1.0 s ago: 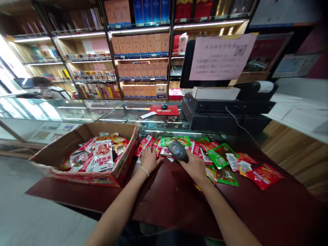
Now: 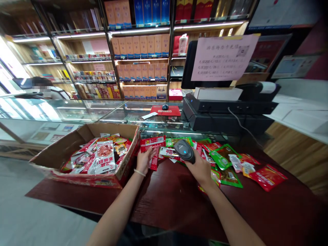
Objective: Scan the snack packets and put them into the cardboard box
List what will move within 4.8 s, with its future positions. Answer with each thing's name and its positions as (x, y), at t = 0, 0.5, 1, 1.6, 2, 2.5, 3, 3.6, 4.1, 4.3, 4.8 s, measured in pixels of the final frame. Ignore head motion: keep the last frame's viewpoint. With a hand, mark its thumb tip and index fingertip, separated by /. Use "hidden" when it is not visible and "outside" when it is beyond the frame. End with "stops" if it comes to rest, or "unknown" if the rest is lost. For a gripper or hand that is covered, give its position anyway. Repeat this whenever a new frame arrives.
black barcode scanner: (184, 151) (180, 155) (184, 147) (162, 146) (174, 147) (182, 152) (182, 153) (185, 152) (179, 158) (180, 157) (180, 151)
long red snack packet: (153, 143) (154, 143) (158, 142) (105, 142) (117, 139) stops
long red snack packet: (154, 161) (154, 161) (154, 161) (154, 161) (154, 161) (154, 161) (161, 160) (160, 148) (161, 146) (161, 146) (146, 134)
left hand: (153, 147)/(151, 146) (154, 147)/(151, 147) (153, 143)/(148, 138) (100, 147)/(101, 140) (154, 154)/(156, 147) (159, 159)/(152, 154) (162, 162)/(157, 153) (160, 154)/(160, 150) (158, 153)/(158, 152) (158, 153)/(158, 152) (133, 138)/(134, 129)
right hand: (186, 158)/(190, 149) (181, 162)/(183, 155) (184, 155)/(189, 147) (163, 154)/(167, 147) (175, 156)/(178, 148) (185, 159)/(187, 152) (183, 161)/(186, 154) (186, 160)/(189, 154) (183, 164)/(183, 157) (183, 164)/(184, 157) (182, 158)/(184, 149)

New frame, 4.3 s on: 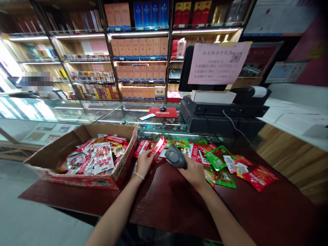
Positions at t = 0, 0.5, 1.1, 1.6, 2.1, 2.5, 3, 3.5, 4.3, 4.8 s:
black barcode scanner: (176, 157) (176, 152) (174, 147) (205, 145) (203, 145) (201, 149) (202, 150) (194, 154) (192, 157) (173, 149)
long red snack packet: (158, 147) (143, 135) (87, 145) stops
green snack packet: (177, 143) (177, 143) (177, 143) (177, 143) (177, 143) (180, 144) (179, 148) (166, 149) (163, 147) (102, 144)
left hand: (155, 153)/(155, 152) (130, 138)/(131, 130) (107, 142)/(111, 136) (171, 146)/(172, 141) (172, 149)/(172, 144) (172, 146)/(173, 148) (172, 151)/(171, 146) (163, 152)/(162, 147) (159, 149)/(158, 142) (98, 142)/(97, 136)
right hand: (179, 164)/(180, 157) (178, 159)/(180, 150) (176, 154)/(178, 145) (206, 152)/(210, 146) (205, 151)/(209, 146) (203, 156)/(206, 149) (204, 156)/(207, 149) (195, 161)/(198, 152) (193, 163)/(195, 152) (174, 156)/(176, 146)

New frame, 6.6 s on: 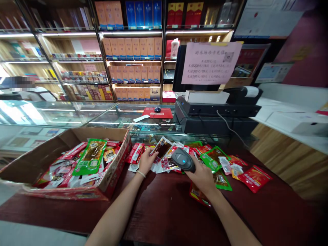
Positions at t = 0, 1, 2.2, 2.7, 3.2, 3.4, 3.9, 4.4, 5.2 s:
black barcode scanner: (183, 161) (182, 154) (167, 151) (171, 157) (170, 157) (171, 157) (167, 161) (168, 160) (145, 150)
white packet of dark brown snack: (161, 149) (152, 134) (69, 167) stops
long red snack packet: (136, 152) hidden hidden (146, 153) (147, 156) (148, 154) (140, 151) (141, 151) (82, 146)
left hand: (157, 152)/(157, 150) (145, 140)/(146, 133) (142, 154)/(143, 147) (142, 157)/(145, 150) (147, 157)/(143, 150) (147, 153)/(149, 153) (145, 153)/(144, 152) (147, 155)/(145, 154) (68, 152)/(68, 143)
right hand: (186, 167)/(187, 155) (184, 161)/(186, 152) (169, 159)/(172, 151) (172, 164)/(175, 157) (171, 164)/(174, 157) (173, 164)/(175, 156) (171, 168)/(171, 157) (171, 167)/(172, 158) (146, 159)/(151, 151)

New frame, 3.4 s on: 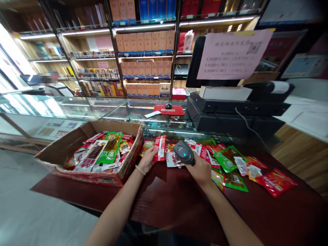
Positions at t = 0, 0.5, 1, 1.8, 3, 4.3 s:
black barcode scanner: (184, 152) (180, 156) (180, 156) (160, 144) (207, 153) (199, 160)
long red snack packet: (160, 148) (153, 145) (154, 146) (103, 137) (104, 150) (104, 150)
white packet of dark brown snack: (173, 160) (173, 160) (173, 160) hidden (188, 157) (178, 151)
left hand: (161, 148)/(162, 147) (159, 147)/(157, 146) (160, 149)/(157, 148) (92, 141)/(92, 133) (184, 161)/(183, 150) (176, 152)/(175, 152)
right hand: (186, 160)/(188, 152) (183, 163)/(184, 153) (184, 163)/(184, 154) (160, 153)/(165, 145) (208, 160)/(213, 153) (203, 167)/(203, 159)

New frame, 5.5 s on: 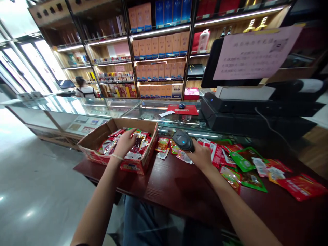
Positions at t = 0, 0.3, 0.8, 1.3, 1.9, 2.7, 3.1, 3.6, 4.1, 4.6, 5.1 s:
black barcode scanner: (183, 141) (201, 143) (221, 149) (212, 154) (208, 156) (204, 159) (203, 150) (180, 141) (217, 147) (269, 172) (265, 174)
small clear snack packet: (183, 156) (183, 156) (183, 156) (181, 151) (181, 145) (182, 148) (160, 127) hidden hidden hidden hidden
red and orange snack packet: (231, 179) (231, 179) (231, 179) (231, 179) (231, 179) (231, 179) (231, 179) (231, 179) (231, 179) (231, 179) (241, 186)
left hand: (136, 134)/(137, 129) (171, 139)/(174, 133) (187, 157)/(190, 151) (183, 151)/(180, 147) (182, 147)/(181, 144) (182, 145)/(180, 143) (155, 125)/(154, 120) (130, 134)/(132, 130) (190, 145)/(193, 141) (246, 192)/(232, 171) (234, 185)/(229, 169)
right hand: (185, 148)/(188, 142) (203, 149)/(206, 142) (222, 155)/(227, 148) (215, 161)/(218, 154) (213, 163)/(213, 155) (210, 165)/(209, 156) (206, 157)/(207, 148) (182, 149)/(184, 142) (220, 154)/(223, 147) (273, 182)/(281, 176) (272, 185)/(278, 177)

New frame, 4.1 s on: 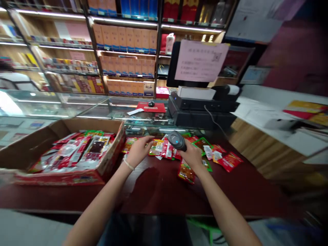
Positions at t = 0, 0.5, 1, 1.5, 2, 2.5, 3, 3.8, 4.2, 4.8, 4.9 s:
black barcode scanner: (177, 141) (212, 156) (210, 158) (181, 139) (160, 151) (162, 147) (127, 135) (194, 147) (223, 150) (216, 149) (212, 147)
red and orange snack packet: (187, 172) (187, 172) (190, 173) (149, 136) (140, 138) (144, 134) (79, 139) (78, 143) stops
green snack packet: (201, 144) (201, 144) (201, 144) (201, 144) (201, 144) (201, 144) (201, 144) (201, 144) (204, 145) (188, 144) (180, 141)
left hand: (153, 142)/(156, 138) (198, 176)/(190, 160) (190, 172)/(188, 159) (148, 138)/(147, 138) (144, 141)/(143, 141) (143, 137)/(140, 137) (73, 138)/(59, 125) (174, 143)/(175, 137) (205, 150)/(203, 143) (181, 149)/(180, 145) (173, 146)/(172, 143)
right hand: (180, 148)/(182, 140) (214, 163)/(219, 157) (213, 165)/(217, 159) (182, 143)/(185, 138) (165, 157)/(164, 149) (167, 151)/(167, 143) (130, 142)/(132, 132) (198, 154)/(199, 147) (224, 157)/(228, 153) (217, 155)/(221, 150) (212, 152)/(216, 147)

